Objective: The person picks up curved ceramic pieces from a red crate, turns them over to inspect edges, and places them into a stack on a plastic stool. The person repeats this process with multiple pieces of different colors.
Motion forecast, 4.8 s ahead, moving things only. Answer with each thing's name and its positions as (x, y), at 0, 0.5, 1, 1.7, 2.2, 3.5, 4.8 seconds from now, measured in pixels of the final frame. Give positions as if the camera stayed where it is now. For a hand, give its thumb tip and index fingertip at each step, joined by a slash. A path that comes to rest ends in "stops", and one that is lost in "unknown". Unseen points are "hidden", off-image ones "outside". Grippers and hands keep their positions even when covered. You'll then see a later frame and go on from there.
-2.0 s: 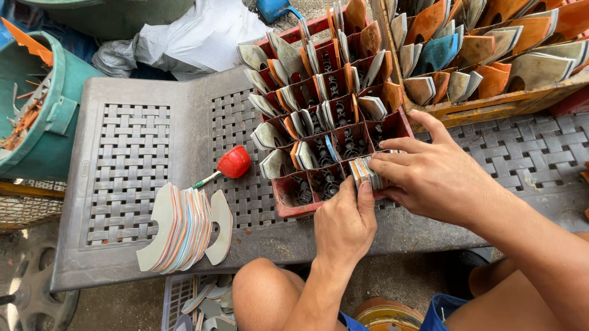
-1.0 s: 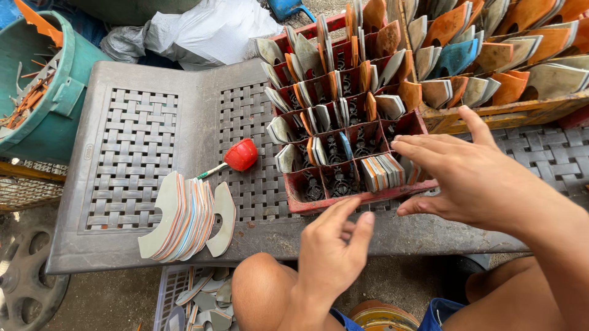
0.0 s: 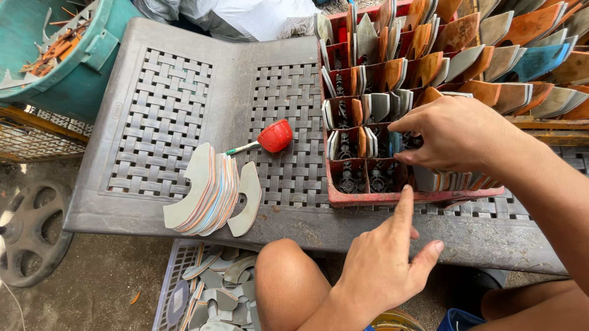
blue curved piece: (395, 143) (401, 142) (482, 98) (390, 141) (512, 130) (489, 186) (426, 224)
grey curved piece: hidden hidden hidden hidden (379, 143) (429, 201) (422, 219)
left hand: (436, 247)/(404, 188) (387, 216)/(372, 209) (388, 217)/(374, 211) (376, 192)/(373, 144) (386, 192)/(364, 141) (431, 218)/(414, 175) (430, 239)/(435, 236)
right hand: (399, 162)/(390, 124) (405, 160)/(397, 128) (478, 102)/(472, 75) (383, 158)/(382, 130) (404, 157)/(400, 137) (470, 218)/(465, 199) (435, 240)/(438, 127)

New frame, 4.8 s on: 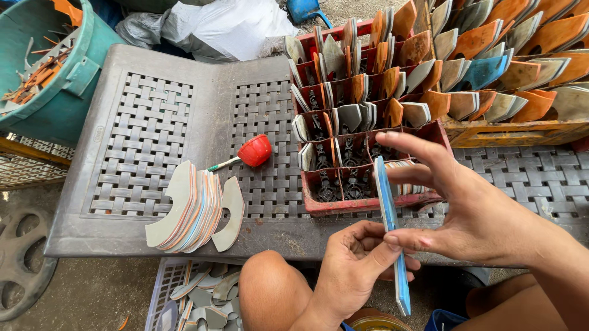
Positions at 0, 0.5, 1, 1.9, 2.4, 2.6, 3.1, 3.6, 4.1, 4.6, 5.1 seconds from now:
blue curved piece: (391, 225) (391, 228) (402, 227) (399, 230) (398, 225) (394, 227) (388, 227) (396, 230) (391, 223) (424, 231) (432, 235)
grey curved piece: (384, 221) (386, 225) (393, 226) (395, 230) (389, 224) (388, 227) (384, 227) (393, 230) (387, 223) (420, 231) (422, 237)
left hand: (394, 239)/(402, 236) (389, 241)/(397, 235) (392, 245)/(397, 231) (397, 247)/(405, 235) (396, 246)/(398, 229) (394, 246)/(396, 230) (390, 242)/(394, 232) (393, 246)/(404, 238) (394, 249)/(407, 243) (413, 265)/(433, 258) (430, 281)/(432, 269)
right hand: (392, 238)/(387, 136) (391, 241)/(378, 159) (395, 202)/(374, 171) (399, 225)/(382, 156) (392, 206)/(370, 171) (388, 210)/(371, 180) (381, 203)/(365, 174) (387, 222)/(372, 154) (385, 222)/(367, 159) (443, 129)/(417, 188) (428, 147)/(416, 200)

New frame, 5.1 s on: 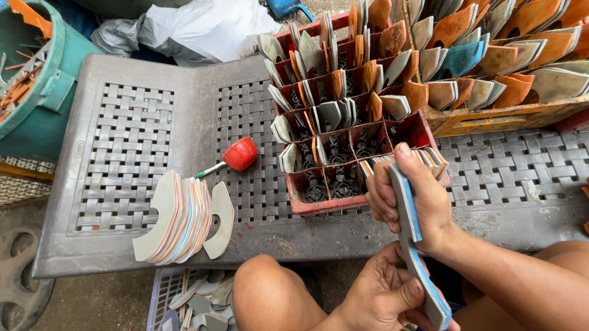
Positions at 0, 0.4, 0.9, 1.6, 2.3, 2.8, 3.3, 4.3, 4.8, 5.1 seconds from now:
blue curved piece: (416, 234) (398, 252) (293, 224) (304, 227) (336, 229) (374, 233) (376, 235) (369, 241) (374, 239) (368, 238)
grey curved piece: (407, 237) (390, 241) (277, 229) (291, 231) (331, 230) (365, 228) (369, 232) (364, 239) (369, 239) (364, 236)
grey curved piece: (321, 150) (321, 150) (321, 150) (332, 155) (387, 210) (379, 227) (380, 233) (374, 239) (378, 238) (372, 235)
left hand: (417, 280)/(421, 267) (397, 261)/(400, 242) (301, 237)/(310, 218) (312, 238)/(320, 219) (342, 239)/(345, 224) (374, 249)/(371, 231) (380, 253)/(376, 234) (376, 257)/(373, 241) (377, 260)/(383, 244) (379, 257)/(395, 247)
right hand: (404, 146)/(397, 200) (394, 175)/(388, 222) (325, 179)/(313, 133) (349, 165)/(333, 150) (405, 177)/(383, 146) (379, 205)/(365, 176) (374, 202)/(362, 180) (358, 214)/(339, 200) (363, 197)/(346, 177) (365, 250)/(340, 168)

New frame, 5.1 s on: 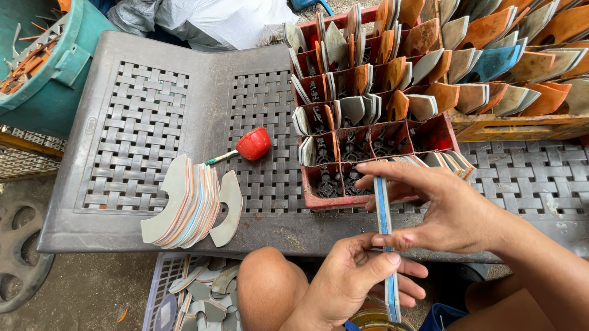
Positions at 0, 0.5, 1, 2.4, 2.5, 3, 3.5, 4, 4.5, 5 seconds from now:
blue curved piece: (386, 234) (386, 233) (405, 236) (401, 242) (394, 248) (381, 250) (409, 257) (409, 258) (373, 253) (378, 175)
grey curved piece: (381, 232) (381, 231) (394, 236) hidden hidden hidden hidden (405, 258) hidden hidden
grey curved piece: (390, 232) (390, 231) (410, 236) (423, 227) (417, 232) (406, 234) (412, 226) (413, 258) (391, 221) (436, 159)
left hand: (396, 254)/(411, 245) (393, 252)/(405, 246) (408, 262)/(411, 241) (417, 275)/(416, 259) (422, 275)/(427, 275) (412, 262)/(419, 292) (375, 235)/(410, 236) (389, 243)/(415, 277) (351, 224)/(365, 224) (382, 228)/(372, 192)
right hand: (383, 246)/(362, 160) (381, 243)/(364, 158) (391, 213)/(379, 207) (483, 119)/(433, 194) (479, 130)/(426, 203) (448, 136)/(417, 205) (461, 133)/(418, 187) (424, 186)/(394, 200) (409, 243)/(387, 190) (433, 196)/(460, 135)

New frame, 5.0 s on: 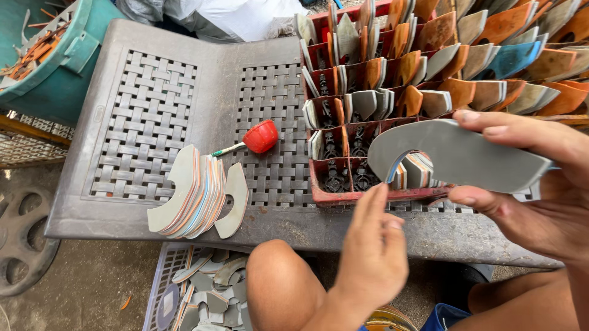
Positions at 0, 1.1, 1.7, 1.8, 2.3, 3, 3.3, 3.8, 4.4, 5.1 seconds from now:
blue curved piece: (394, 170) hidden (397, 156) (399, 157) (405, 170) hidden hidden hidden hidden hidden
grey curved piece: (456, 154) (404, 169) (398, 170) (401, 171) (400, 171) hidden hidden hidden hidden hidden
bunch of multicoloured curved pieces: (412, 173) hidden (417, 174) (418, 175) (422, 170) (445, 171) (457, 170) (464, 165) (466, 157) (479, 166)
left hand: (392, 225)/(383, 189) (407, 240)/(397, 240) (413, 252)/(401, 245) (413, 250)/(401, 244) (413, 254)/(398, 246) (439, 206)/(446, 148) (446, 203)/(463, 150) (453, 185)/(470, 149) (470, 197)/(484, 163) (453, 183)/(459, 149)
right hand: (451, 193)/(482, 131) (413, 195)/(409, 157) (406, 198)/(407, 166) (409, 201)/(407, 164) (457, 195)/(444, 137) (474, 200)/(459, 149) (479, 200)/(479, 140) (463, 189)/(475, 146) (487, 197)/(485, 157) (474, 185)/(465, 144)

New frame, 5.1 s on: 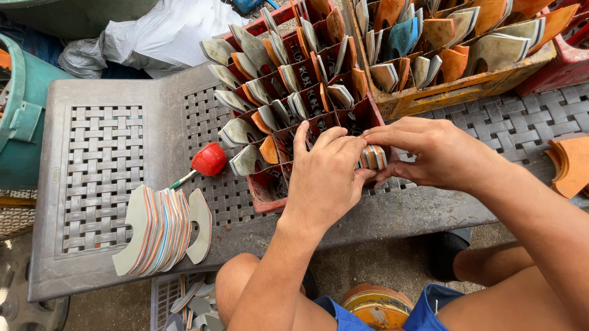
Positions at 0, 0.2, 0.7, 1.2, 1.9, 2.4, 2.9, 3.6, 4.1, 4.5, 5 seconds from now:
orange curved piece: (269, 151) (269, 151) (269, 151) (269, 151) (269, 151) (269, 151) (267, 157) (270, 161) (212, 182) (190, 158) (195, 153)
bunch of multicoloured curved pieces: (367, 158) (366, 158) (365, 160) (367, 161) (279, 197) stops
left hand: (367, 173)/(362, 143) (369, 175)/(364, 145) (367, 176)/(360, 148) (371, 176)/(366, 144) (235, 177)/(216, 157) (252, 200)/(229, 194) (242, 183)/(232, 152) (241, 185)/(228, 152) (216, 179)/(204, 159) (201, 181)/(201, 158) (198, 177)/(197, 156)
right hand: (389, 171)/(368, 137) (387, 171)/(366, 134) (383, 178)/(360, 138) (385, 179)/(365, 137) (360, 185)/(339, 112) (273, 187)/(261, 150) (271, 168)/(263, 145) (280, 169)/(275, 148) (238, 174)/(238, 144) (254, 185)/(259, 160) (264, 183)/(263, 150)

